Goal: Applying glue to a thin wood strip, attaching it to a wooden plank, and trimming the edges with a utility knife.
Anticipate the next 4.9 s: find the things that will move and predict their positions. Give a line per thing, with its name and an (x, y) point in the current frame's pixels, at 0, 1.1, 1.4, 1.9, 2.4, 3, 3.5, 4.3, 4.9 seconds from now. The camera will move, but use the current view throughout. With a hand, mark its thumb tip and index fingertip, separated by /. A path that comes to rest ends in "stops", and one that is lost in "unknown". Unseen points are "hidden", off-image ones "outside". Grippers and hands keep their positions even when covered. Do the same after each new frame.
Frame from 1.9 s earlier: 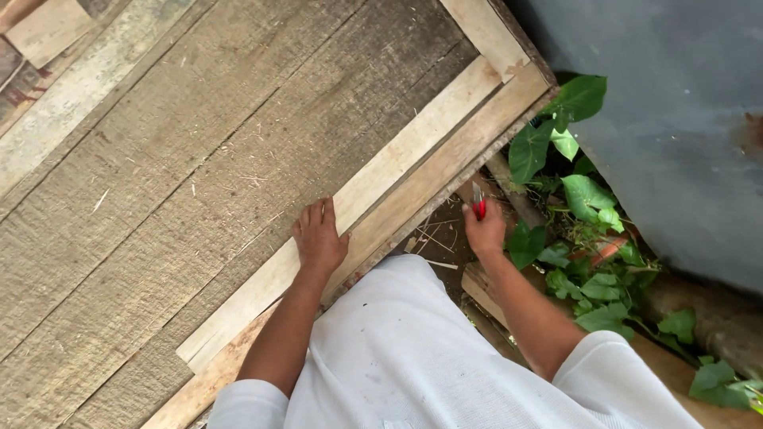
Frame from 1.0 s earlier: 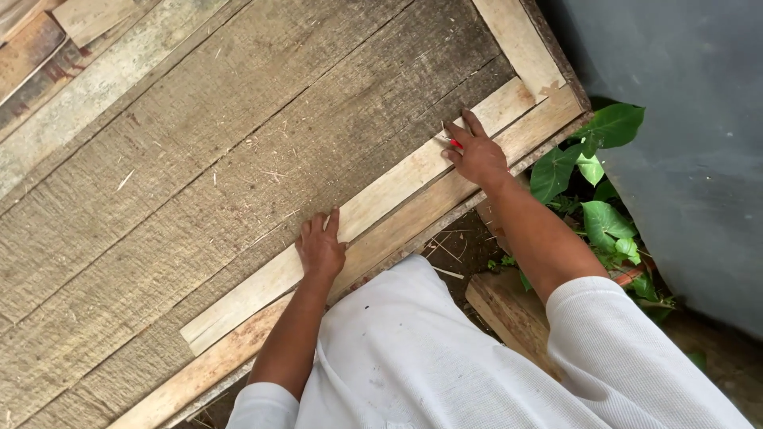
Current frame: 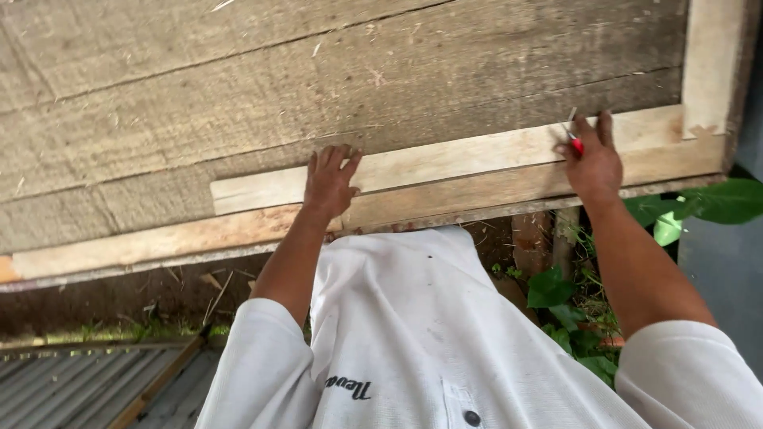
thin pale wood strip: (451, 158) (426, 162) (426, 161) (466, 157) (444, 163) (431, 164) (431, 160) (424, 166) (402, 170)
red utility knife: (576, 145) (577, 137) (577, 139) (583, 137) (586, 140) (582, 140) (582, 134) (481, 155) (321, 228)
left hand: (356, 190)/(360, 153) (314, 197)/(290, 168) (313, 198)/(291, 169) (282, 200)/(287, 170) (302, 203)/(290, 171) (308, 203)/(288, 171) (312, 201)/(291, 174) (285, 187)/(285, 168) (276, 201)/(271, 194)
right hand: (560, 149)/(578, 116) (554, 141)/(577, 113) (555, 142)/(575, 120) (566, 142)/(581, 127) (569, 145)/(590, 119) (560, 145)/(580, 125) (562, 145)/(582, 127) (466, 160)/(475, 135) (310, 231)/(302, 217)

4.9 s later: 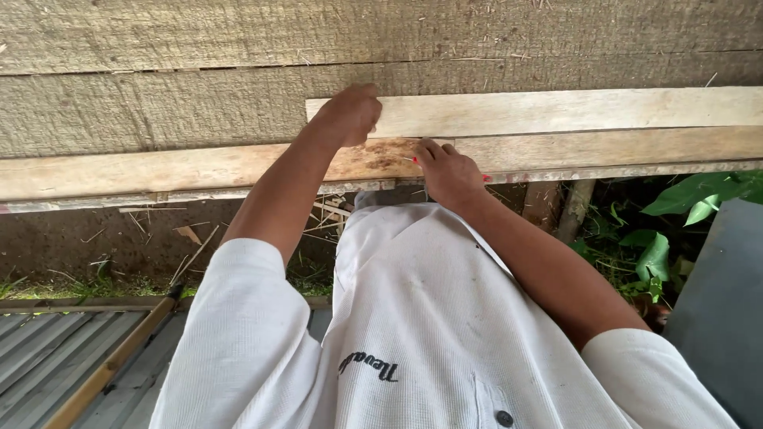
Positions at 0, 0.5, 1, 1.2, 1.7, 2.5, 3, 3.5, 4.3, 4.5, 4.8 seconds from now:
thin pale wood strip: (554, 111) (557, 113) (551, 114) (545, 113) (534, 115) stops
red utility knife: (444, 168) (443, 178) (439, 165) (428, 150) (413, 136) (412, 136) (414, 135) (421, 134) (433, 135) (438, 137) (440, 136)
left hand: (374, 133)/(370, 124) (345, 159)/(360, 128) (345, 160)/(362, 125) (344, 161)/(363, 125) (347, 156)/(372, 122) (341, 147)/(372, 125) (349, 144)/(366, 126) (339, 152)/(370, 121) (349, 149)/(369, 128) stops
right hand: (429, 170)/(419, 153) (429, 176)/(422, 161) (429, 168)/(420, 157) (419, 155)/(410, 144) (405, 144)/(393, 133) (402, 143)/(391, 132) (402, 142)/(393, 130) (411, 139)/(403, 130) (423, 142)/(413, 132) (427, 141)/(416, 131) (430, 141)/(419, 131)

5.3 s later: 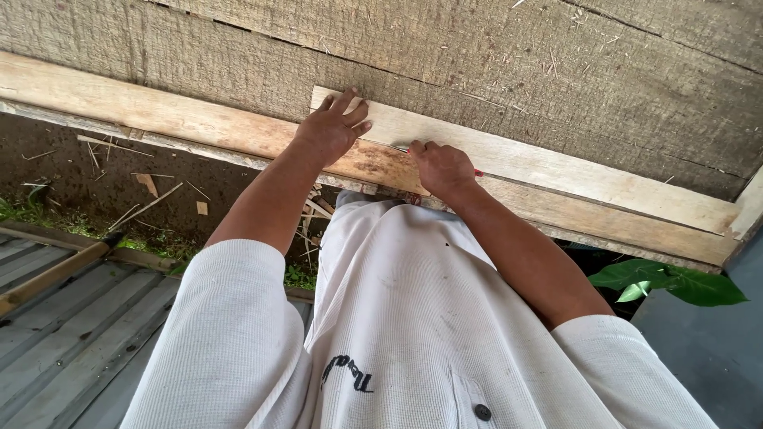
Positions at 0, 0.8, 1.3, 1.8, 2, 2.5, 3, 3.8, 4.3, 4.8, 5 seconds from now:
thin pale wood strip: (522, 160) (524, 161) (523, 160) (530, 159) (533, 158) (537, 161) (545, 162) (546, 162) (548, 162) stops
red utility knife: (436, 160) (445, 168) (453, 174) (456, 142) (439, 145) (402, 161) (406, 147) (414, 148) (408, 142) (422, 148) (442, 136)
left hand: (338, 139)/(364, 127) (340, 139)/(364, 126) (337, 140)/(362, 124) (351, 137)/(357, 123) (352, 134)/(352, 125) (356, 125)/(353, 99) (357, 138)/(357, 130) (376, 154)/(383, 138) (381, 147)/(384, 137) (380, 146)/(381, 136) (373, 141)/(381, 122)
right hand: (427, 162)/(419, 147) (435, 168)/(430, 154) (446, 174)/(442, 166) (448, 156)/(458, 137) (434, 156)/(439, 137) (399, 164)/(402, 151) (401, 153)/(405, 148) (405, 155)/(412, 147) (403, 153)/(409, 144) (418, 153)/(416, 143) (441, 147)/(442, 137)

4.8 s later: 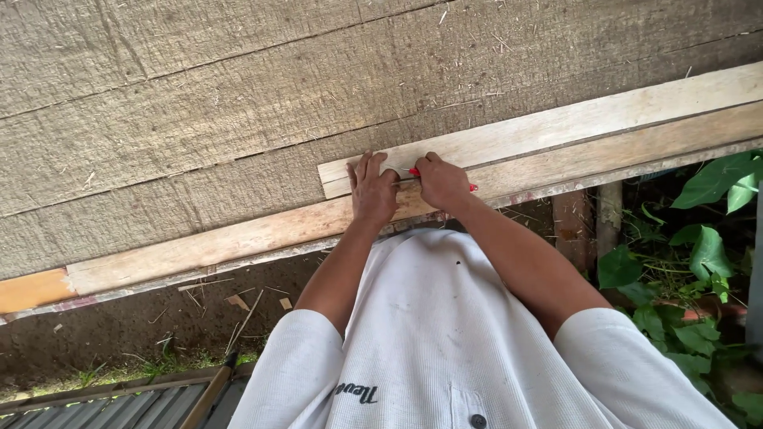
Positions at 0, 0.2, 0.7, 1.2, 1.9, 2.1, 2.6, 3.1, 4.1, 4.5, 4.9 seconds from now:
thin pale wood strip: (551, 127) (551, 127) (560, 126) (547, 131) (560, 127) (558, 130) (571, 125) (596, 122) (598, 119) (587, 120) (584, 123)
red utility knife: (429, 175) (441, 158) (529, 127) (534, 133) (536, 137) (535, 140) (541, 142) (743, 94) (738, 102) (743, 101) (745, 99)
left hand: (395, 191)/(393, 183) (388, 190)/(386, 173) (382, 189)/(382, 151) (377, 190)/(380, 153) (380, 191)/(384, 153) (382, 192)/(386, 151) (456, 174)/(451, 136) (571, 156)/(559, 110) (565, 145)/(553, 107) stops
right hand: (428, 182)/(423, 174) (444, 167)/(442, 157) (527, 138)/(527, 110) (529, 144)/(533, 116) (530, 147)/(534, 117) (528, 145)/(533, 117) (537, 142)/(544, 113) (718, 101)/outside (728, 100)/(753, 68) (732, 100)/(755, 68) (733, 98)/(755, 67)

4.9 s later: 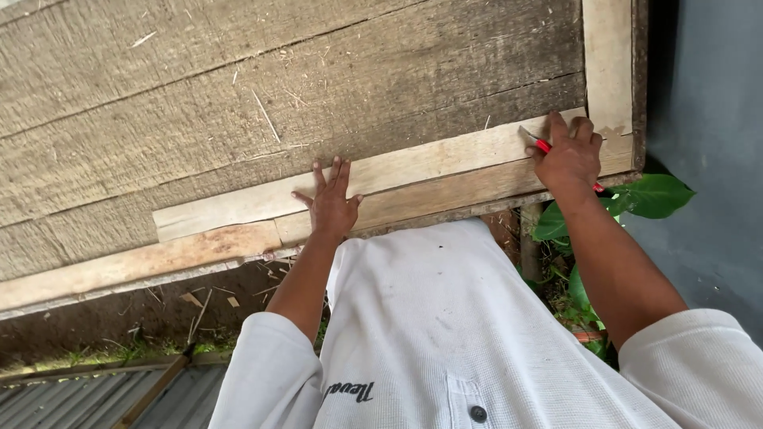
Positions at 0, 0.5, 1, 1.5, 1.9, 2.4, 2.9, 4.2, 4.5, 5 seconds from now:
thin pale wood strip: (381, 172) (376, 173) (364, 177) (370, 176) (368, 175) (369, 180) (355, 181) (354, 181) (352, 182) (361, 178)
red utility knife: (546, 148) (545, 143) (545, 144) (545, 143) (544, 143) (546, 142) (538, 140) (526, 142) stops
left hand: (360, 196)/(347, 161) (360, 198)/(346, 162) (358, 198)/(346, 162) (360, 200)/(347, 164) (360, 195)/(348, 163) (358, 195)/(322, 163) (324, 210)/(292, 182) (319, 209)/(295, 175) stops
right hand: (533, 147)/(556, 115) (534, 150)/(558, 114) (533, 150)/(556, 116) (535, 149)/(555, 116) (538, 151)/(557, 118) (536, 148)/(562, 120) (530, 149)/(558, 122) (516, 139)/(546, 113) stops

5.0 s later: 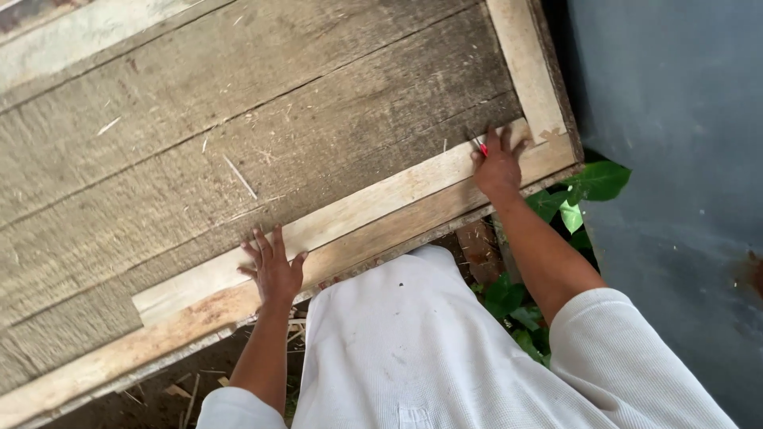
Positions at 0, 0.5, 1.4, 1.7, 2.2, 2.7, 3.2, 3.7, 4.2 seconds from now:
thin pale wood strip: (343, 214) (362, 203) (350, 205) (365, 195) (324, 213) (336, 206) (356, 200) stops
red utility knife: (484, 150) (476, 151) (450, 158) (534, 144) (534, 141) (511, 159) (517, 155) (523, 152) (536, 151)
left hand: (305, 255)/(276, 227) (298, 248)/(268, 223) (295, 250)/(266, 217) (408, 200)/(394, 163) (431, 186)/(441, 157) (441, 183)/(438, 159) stops
right hand: (476, 153)/(493, 128) (470, 153)/(482, 130) (444, 161)/(453, 130) (517, 143)/(529, 125) (530, 147)/(530, 139) (513, 162)/(517, 155) (494, 167)/(495, 161) (505, 165)/(497, 162) (522, 158)/(509, 158)

